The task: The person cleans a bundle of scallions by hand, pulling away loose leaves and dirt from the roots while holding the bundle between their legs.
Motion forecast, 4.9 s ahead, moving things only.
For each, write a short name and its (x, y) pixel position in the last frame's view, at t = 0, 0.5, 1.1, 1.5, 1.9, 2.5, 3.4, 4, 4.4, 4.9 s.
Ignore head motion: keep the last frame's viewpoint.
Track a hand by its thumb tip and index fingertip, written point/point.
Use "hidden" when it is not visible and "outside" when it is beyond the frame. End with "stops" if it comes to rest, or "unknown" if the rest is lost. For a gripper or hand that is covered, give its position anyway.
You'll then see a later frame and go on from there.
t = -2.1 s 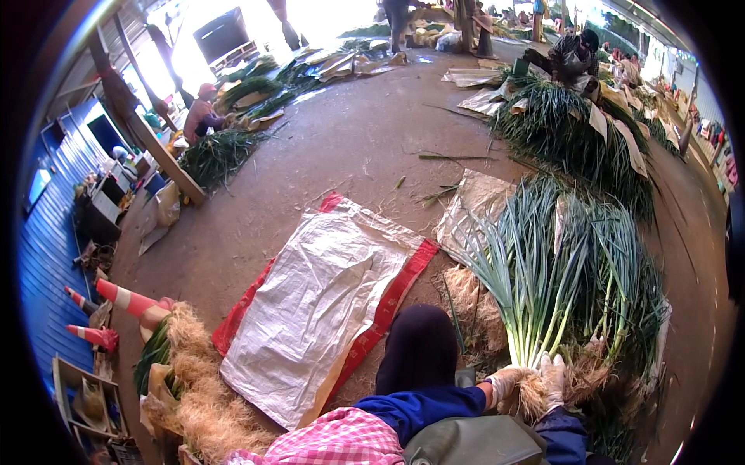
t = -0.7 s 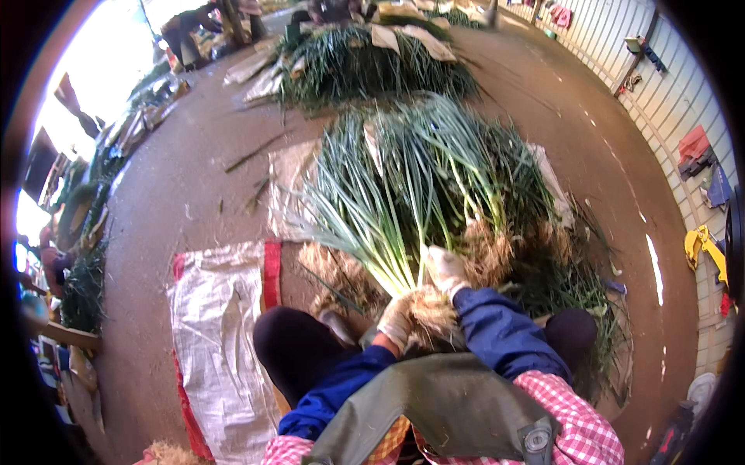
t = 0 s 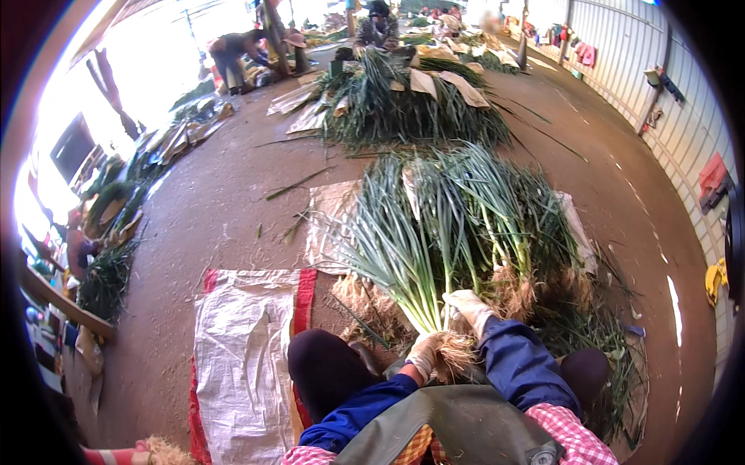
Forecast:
bundle of trimmed scallions: (410, 285) (416, 291) (415, 291) (420, 295) (416, 294) (415, 289) (420, 291) (418, 287) (416, 288) (411, 286)
left hand: (445, 334)/(450, 336) (444, 333)/(456, 335) (443, 332)/(449, 331) (445, 330)/(455, 327) (441, 331)/(449, 331) (437, 326)/(449, 325) (441, 330)/(450, 330) (440, 325)/(452, 324) (437, 327)/(447, 326) (428, 320)/(442, 317)
right hand: (445, 297)/(447, 308) (448, 300)/(453, 311) (459, 312)/(460, 323) (451, 301)/(444, 305) (436, 308)/(441, 318) (451, 367)/(453, 372) (446, 314)/(453, 323) (477, 294)/(466, 302) (459, 265)/(442, 265) (454, 308)/(445, 310)

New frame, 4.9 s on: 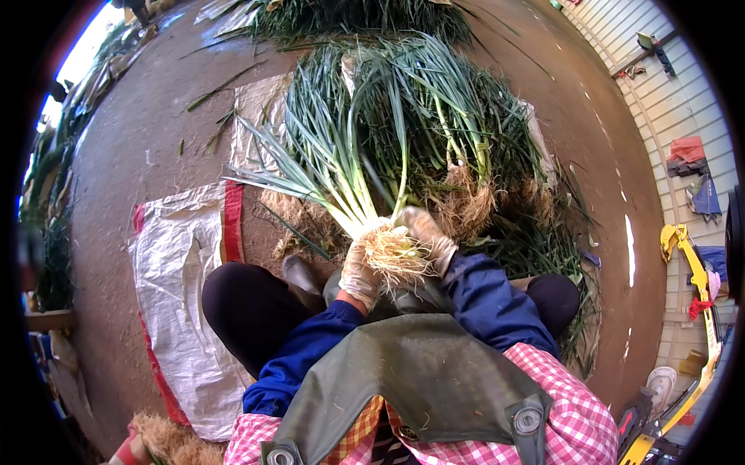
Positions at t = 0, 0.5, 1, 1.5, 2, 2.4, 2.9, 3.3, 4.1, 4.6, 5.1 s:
bundle of trimmed scallions: (343, 188) (337, 190) (361, 187) (346, 188) (334, 197) (313, 231) (327, 249) (185, 82) (439, 33) outside (467, 124)
left hand: (367, 230)/(384, 225) (367, 225)/(382, 222) (380, 227)/(396, 225) (394, 226)/(400, 228) (393, 234)/(398, 232) (412, 293)/(411, 287) (261, 331)/(251, 316) unknown
right hand: (397, 212)/(387, 215) (451, 264)/(454, 268) (469, 222)/(467, 226) (418, 275)/(420, 277) (406, 205)/(402, 220) (377, 221)/(375, 228) (304, 260)/(280, 264) (377, 328)/(357, 327) unknown

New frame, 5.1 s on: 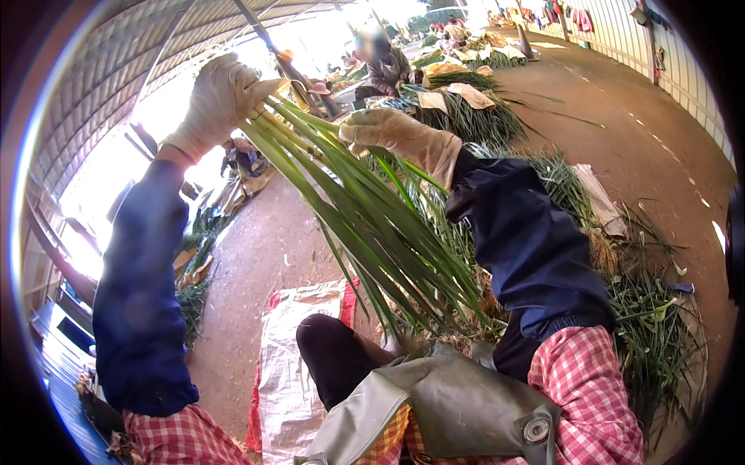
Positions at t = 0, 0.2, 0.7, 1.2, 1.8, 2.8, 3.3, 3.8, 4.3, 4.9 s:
bundle of trimmed scallions: (349, 198) (344, 205) (366, 205) (340, 175) (322, 151) (273, 155) (270, 160) (266, 166) (294, 197) (343, 198)
long wilted scallion leaf: (402, 180) (393, 175) (446, 183) (576, 220) hidden hidden hidden hidden hidden hidden
left hand: (256, 90)/(284, 74) (246, 101)/(272, 85) (273, 114)/(297, 101) (230, 108)/(237, 102) (203, 109)/(200, 110) (151, 116)/(151, 107) unknown
right hand: (355, 125)/(345, 125) (345, 133)/(339, 147) (368, 151)/(371, 165) (600, 234)/(606, 236) (469, 218)/(467, 218) (468, 225)/(471, 191) (433, 202)/(434, 183) (476, 225)/(479, 226) (309, 124)/(309, 104) (313, 165)/(315, 155)

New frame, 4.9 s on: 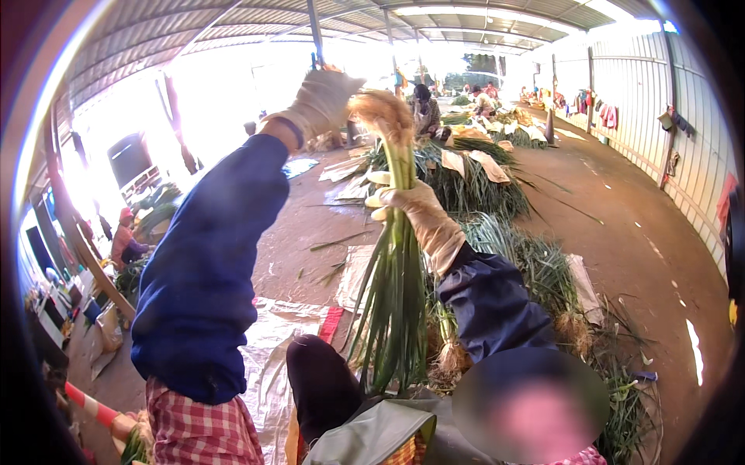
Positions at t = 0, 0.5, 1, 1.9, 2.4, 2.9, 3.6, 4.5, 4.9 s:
bundle of trimmed scallions: (399, 232) (425, 244) (418, 250) (432, 259) (433, 255) (433, 269) (425, 267) (372, 280) (276, 254)
left hand: (352, 103)/(363, 86) (415, 164)/(413, 160) (395, 120)/(391, 115) (422, 175)/(417, 173) (421, 166)/(417, 179) (426, 205)/(433, 199) (365, 247)/(364, 237) (345, 215)/(345, 203) (173, 222)/(164, 221)
right hand: (385, 192)/(383, 183) (403, 203)/(413, 193) (393, 218)/(399, 203) (418, 211)/(427, 196) (422, 226)/(419, 214) (416, 230)/(421, 212) (406, 236)/(408, 224) (352, 247)/(343, 243) (392, 281)/(393, 267)

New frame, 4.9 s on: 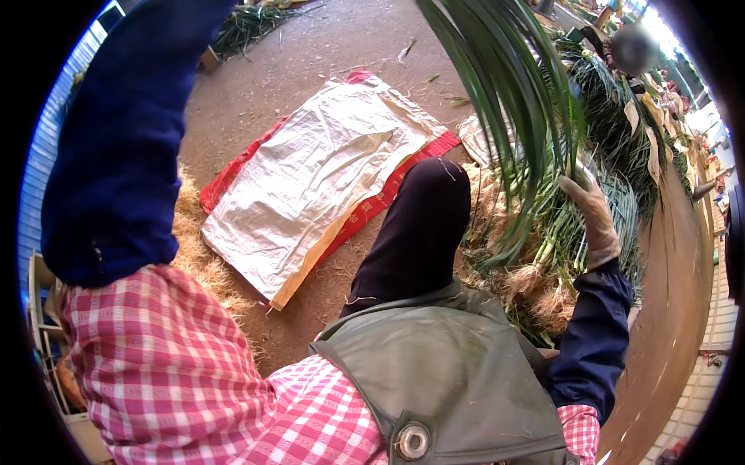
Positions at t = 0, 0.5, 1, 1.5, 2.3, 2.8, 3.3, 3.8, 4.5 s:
bundle of trimmed scallions: (495, 46) (269, 97) (303, 173) (303, 168) (307, 178) stops
thick scallion with roots: hidden hidden hidden (605, 265) (587, 245) (567, 239) (570, 232) (573, 230) (560, 239)
small bunch of untrimmed scallions: hidden hidden hidden hidden (589, 256) (570, 249) (585, 243) (600, 265) (587, 267)
left hand: outside (293, 186)/(293, 188) (325, 215)/(334, 216) (305, 176)/(309, 176) (552, 265)/(552, 276) (542, 268)/(542, 271) (543, 251)/(545, 261) (543, 247)/(544, 252) (545, 273)/(546, 272)
right hand: (563, 179)/(565, 162) (584, 248)/(574, 246) (541, 264)/(539, 265) (579, 296)/(584, 307) (563, 277)/(558, 271) (549, 265)/(538, 259) (563, 278)/(559, 281) (597, 295)/(597, 295) (553, 262)/(543, 259)

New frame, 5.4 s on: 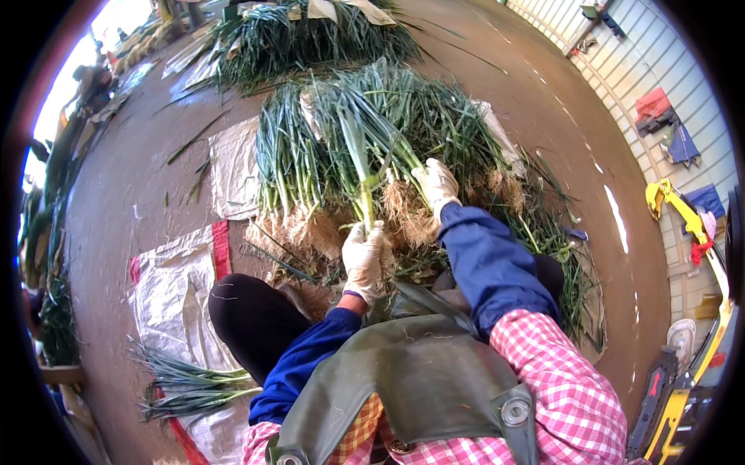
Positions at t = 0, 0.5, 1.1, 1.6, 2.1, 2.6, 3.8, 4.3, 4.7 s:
thick scallion with roots: (363, 174) (364, 180) (350, 189) (353, 184) (343, 190) (343, 192) (319, 185) (270, 203) (275, 190)
small bunch of untrimmed scallions: (396, 142) (394, 163) (394, 163) (394, 163) (394, 163) (394, 163) (394, 163) (394, 163) hidden
scallion leaf with white sheath: hidden hidden hidden hidden (352, 227) (355, 226) (442, 189) (329, 175) (384, 154)
left hand: (372, 226)/(374, 226) (367, 226)/(381, 233) (345, 228)/(368, 234) (357, 233)/(367, 238) (331, 233)/(351, 230) (361, 240)/(366, 240) (341, 216)/(352, 220) (298, 240)/(312, 239) (294, 235)/(308, 233)
right hand: (408, 171)/(419, 170) (373, 204)/(378, 205) (408, 197)/(392, 198) (364, 190)/(355, 199) (361, 233)/(353, 244) (354, 236)/(341, 241) (423, 193)/(422, 198) (314, 185)/(321, 194) (370, 167)/(372, 165)

